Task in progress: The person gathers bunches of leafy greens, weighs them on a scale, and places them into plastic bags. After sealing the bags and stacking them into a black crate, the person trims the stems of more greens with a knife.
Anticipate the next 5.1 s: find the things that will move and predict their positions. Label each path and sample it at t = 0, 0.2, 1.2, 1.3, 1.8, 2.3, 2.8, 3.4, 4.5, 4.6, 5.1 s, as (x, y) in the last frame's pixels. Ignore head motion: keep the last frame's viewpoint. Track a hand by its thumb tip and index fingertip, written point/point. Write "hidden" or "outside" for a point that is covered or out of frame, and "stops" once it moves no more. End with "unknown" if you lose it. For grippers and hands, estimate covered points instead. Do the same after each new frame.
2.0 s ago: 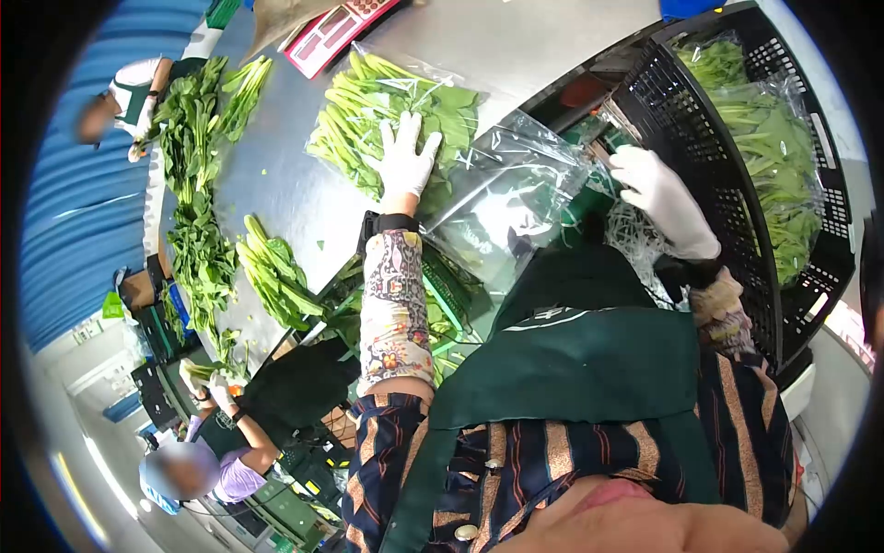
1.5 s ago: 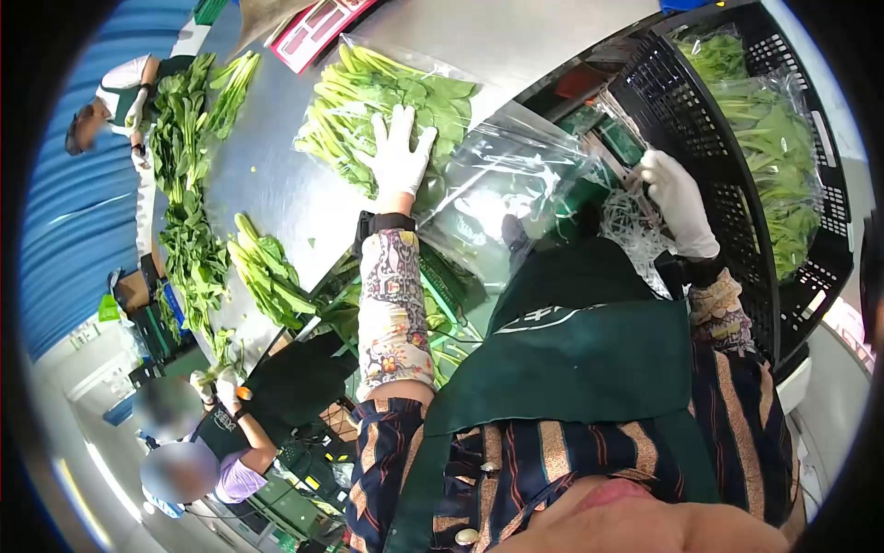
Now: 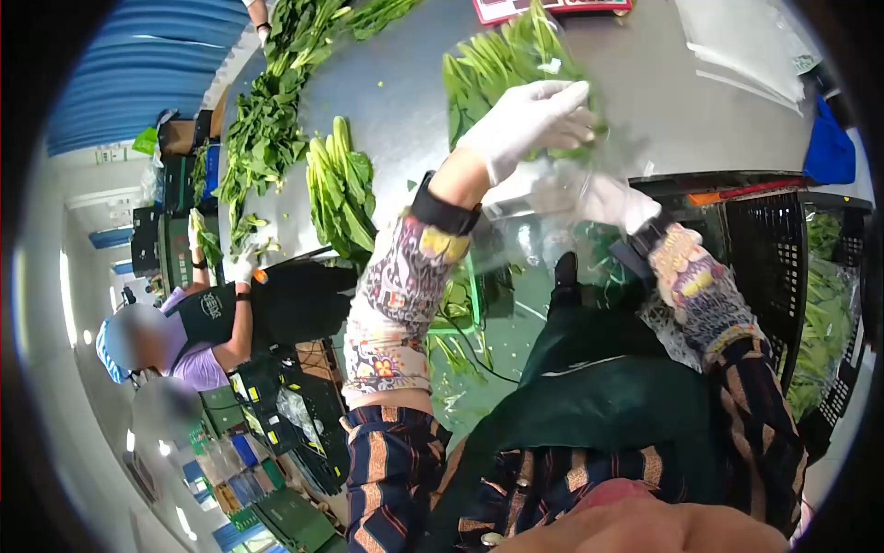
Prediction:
clear bag of leafy greens: (514, 86) (531, 111) (535, 130) (529, 126) (531, 109) (584, 159) hidden hidden (821, 241) (826, 236) (839, 243)
clear bag of leafy greens: (820, 325) (820, 325) (820, 325) (820, 325) (820, 325) (820, 325) (827, 335) (815, 317) (844, 334) (840, 321) (836, 327)
left hand: (572, 89)/(570, 89) (452, 169)/(443, 155) (456, 197)/(455, 199) (471, 187)/(460, 172) (518, 169)/(507, 136) (560, 190)/(560, 176) unknown
right hand: (573, 196)/(551, 191) (647, 245)/(638, 245) (623, 167)/(615, 172) (623, 160)/(616, 172) (570, 138)/(580, 98) (801, 132)/(803, 102) (835, 314)/(832, 332) (800, 302)/(809, 276) (839, 361)/(848, 350) (836, 350)/(847, 333) (851, 328)/(863, 318)

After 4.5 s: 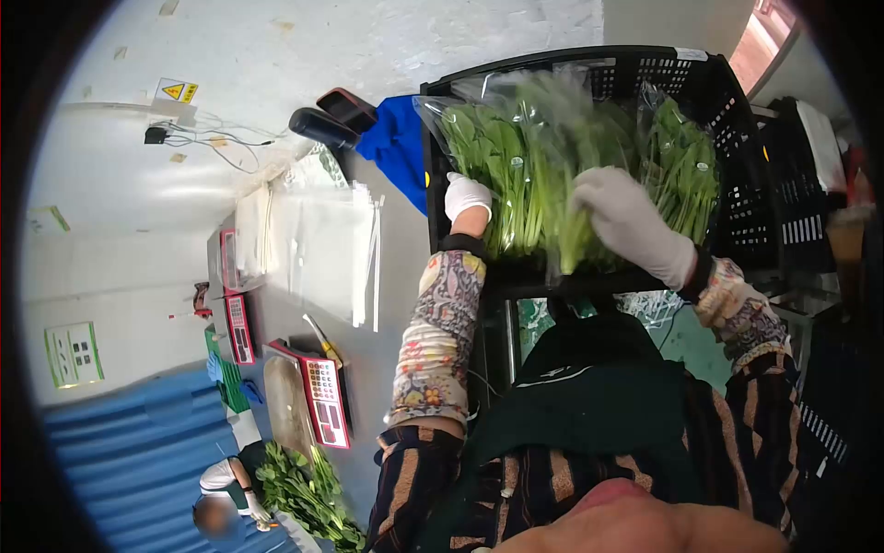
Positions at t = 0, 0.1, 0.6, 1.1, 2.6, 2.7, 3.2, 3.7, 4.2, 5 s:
clear bag of leafy greens: (497, 173) (488, 169) (481, 174) (466, 212) stops
clear bag of leafy greens: (573, 166) (561, 175) (571, 173) (550, 203) stops
bunch of leafy greens: (428, 550) (428, 550) (428, 550) (428, 550) (384, 535) (348, 533) (287, 429) (293, 419) (303, 433) (372, 473)
brown flexible sheet: (286, 404) (286, 404) (286, 404) (286, 404) (286, 404) (286, 404) (286, 404) (286, 404) (313, 428) (387, 467)
left hand: (473, 182)/(450, 176) (473, 187)/(448, 175) (538, 226)/(535, 176) (465, 376)/(449, 363) (385, 548)/(382, 528) (356, 538)/(351, 519) (304, 440)/(319, 419) (320, 433)/(330, 412) (315, 449)/(319, 439) (447, 521)/(449, 526)
right hand: (597, 211)/(578, 204) (584, 225)/(557, 214) (559, 162)/(542, 131) (522, 108)/(525, 103) (394, 538)/(373, 527) (357, 532)/(336, 523) (297, 421)/(283, 417) (259, 385)/(257, 375) (288, 401)/(286, 394) (396, 467)/(391, 455)

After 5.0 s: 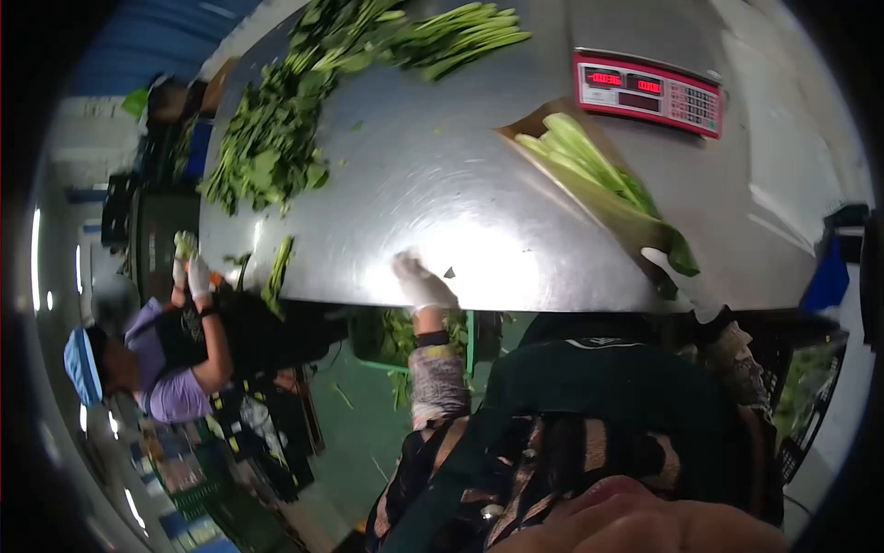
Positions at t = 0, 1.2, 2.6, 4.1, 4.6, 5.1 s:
bunch of leafy greens: (608, 182) (750, 364) (776, 329) (684, 222) (577, 187) (563, 201)
brown flexible sheet: (587, 191) (733, 350) (757, 304) outside (769, 81) (666, 141)
clear plastic bag: hidden (796, 188) (796, 268) (659, 215) (599, 213) (577, 245)
thin white backing strip: hidden hidden hidden hidden (654, 282) (643, 339)
left hand: (442, 262)/(423, 261) (763, 218)/(759, 212) (781, 272)/(786, 232) (649, 214)/(634, 155) (541, 260)/(582, 245) (588, 319)/(591, 329)
right hand: (655, 255)/(656, 235) (718, 439)/(731, 432) (751, 409)/(762, 398) (842, 322)/(847, 293) (783, 167)/(787, 139) (673, 279)/(672, 290)

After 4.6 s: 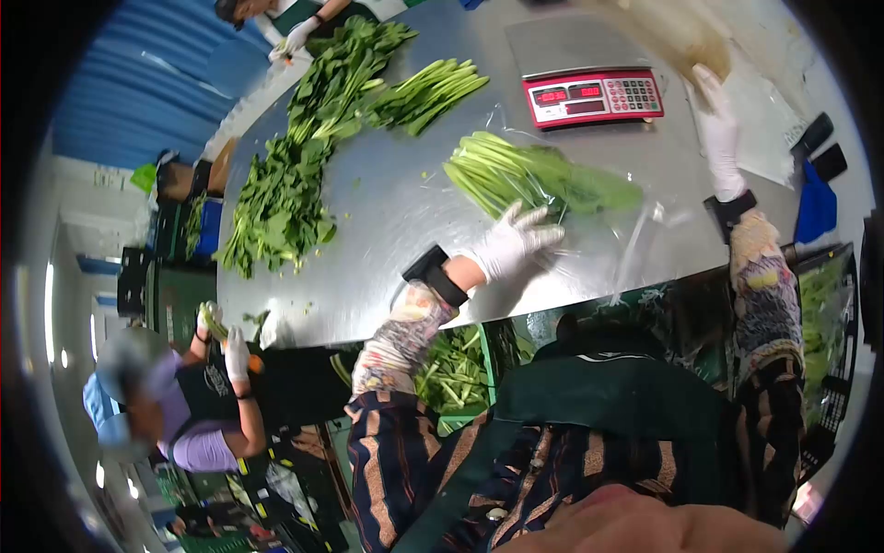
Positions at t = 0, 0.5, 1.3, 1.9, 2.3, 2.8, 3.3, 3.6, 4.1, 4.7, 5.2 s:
bunch of leafy greens: (541, 182) (532, 197) (531, 216) (530, 244) (527, 235) (538, 210) (531, 228) (535, 233) (533, 245) (556, 270) (506, 218)
brown flexible sheet: (670, 35) (615, 130) stops
clear plastic bag: (566, 200) (556, 234) (557, 258) (537, 260) (535, 249) (540, 218) (535, 238) (540, 244) (537, 252) (542, 277) (445, 192)
thin white backing strip: (633, 246) (639, 302) (670, 330) hidden hidden hidden hidden hidden hidden hidden hidden
left hand: (527, 255)/(559, 231) (586, 304)/(593, 316) (545, 355)/(546, 374) (492, 328)/(504, 327) (492, 312)/(477, 300) (534, 280)/(508, 253) (488, 291)/(477, 291) (471, 285)/(469, 290) (471, 297)/(470, 297) (379, 275)/(380, 270) (250, 205)/(253, 208)
right hand: (705, 97)/(696, 71) (648, 236)/(650, 248) (707, 368)/(705, 366) (616, 265)/(607, 266) (610, 262)/(604, 256) (597, 247)/(599, 215) (611, 236)/(616, 215) (601, 237)/(601, 245) (608, 258)/(605, 254) (638, 189)/(626, 174) (608, 51)/(586, 42)

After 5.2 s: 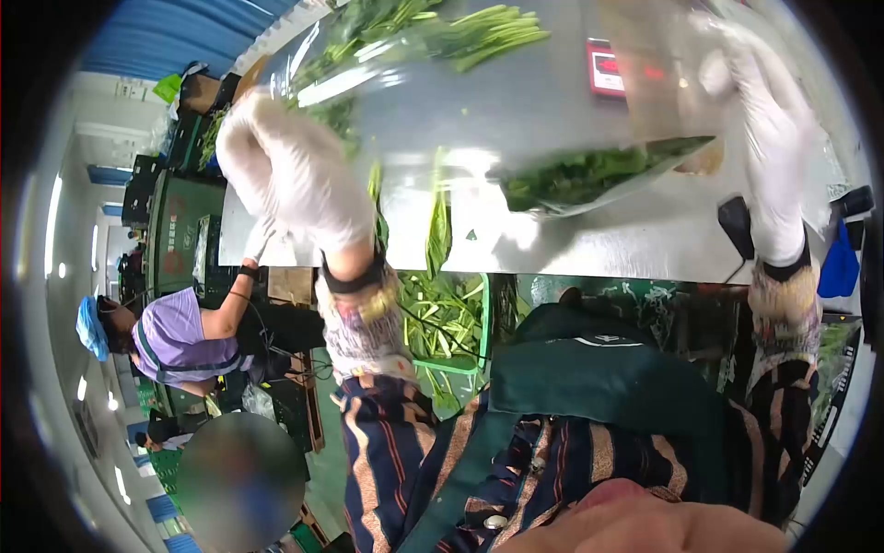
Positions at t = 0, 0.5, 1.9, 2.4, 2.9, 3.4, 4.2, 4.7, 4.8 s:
bunch of leafy greens: (594, 177) (526, 88) (566, 216) (562, 218) (575, 203) (621, 204) (821, 340) (755, 441) (772, 425)
clear plastic bag: (525, 124) (476, 75) (569, 246) (566, 254) (582, 237) (619, 227) (852, 312) (769, 439) (782, 423)
left hand: (265, 99)/(268, 103) (237, 84)/(228, 91) (507, 291)/(508, 304) (432, 318)/(420, 307) (487, 323)/(462, 293) (559, 206)/(553, 175) (829, 413)/(831, 400) (783, 467)/(780, 442) (799, 456)/(797, 437)
right hand: (734, 43)/(709, 24) (701, 16)/(684, 2) (660, 273)/(665, 267) (660, 275)/(664, 270) (660, 261)/(664, 276) (730, 194)/(706, 197) unknown

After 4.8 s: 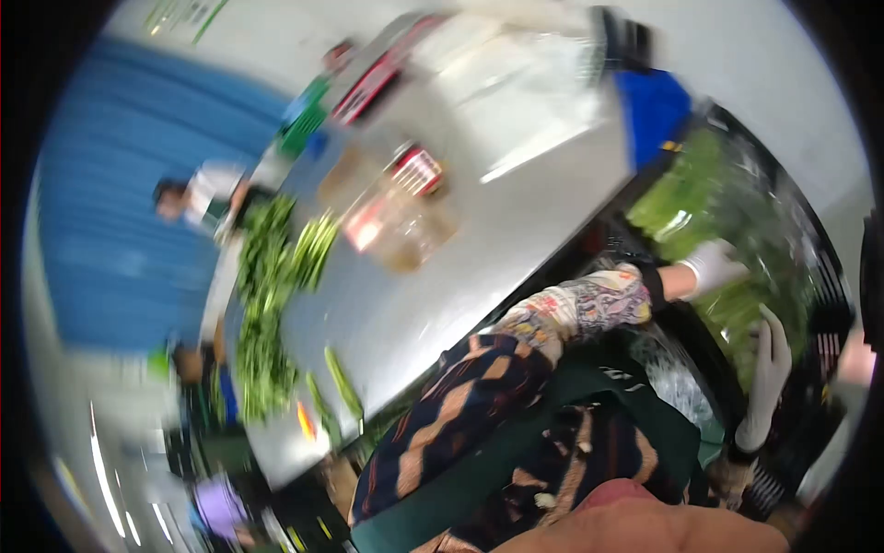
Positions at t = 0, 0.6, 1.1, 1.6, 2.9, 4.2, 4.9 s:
bunch of leafy greens: (739, 270) (726, 184) hidden hidden hidden hidden hidden
brown flexible sheet: (389, 207) (389, 207) (389, 207) (371, 184) (346, 172) (353, 172) (352, 224)
clear plastic bag: (746, 256) (724, 180) hidden hidden hidden hidden hidden
pair of leafy stalks: (331, 398) (331, 398) (313, 378) (288, 287) hidden hidden hidden
bunch of leafy greens: (311, 253) (311, 253) (311, 253) (311, 253) (315, 223) (355, 169) (359, 218)
left hand: (741, 271)/(729, 261) (384, 317)/(357, 323) (336, 379)/(323, 387) (318, 295)/(307, 288) (303, 202)/(315, 199) (323, 198)/(336, 203) (346, 243)/(353, 244)
right hand: (767, 324)/(763, 309) (742, 227)/(738, 213) (494, 259)/(496, 256) (444, 227)/(436, 228) (391, 207)/(388, 209) (396, 159)/(396, 166) (397, 194)/(391, 190)

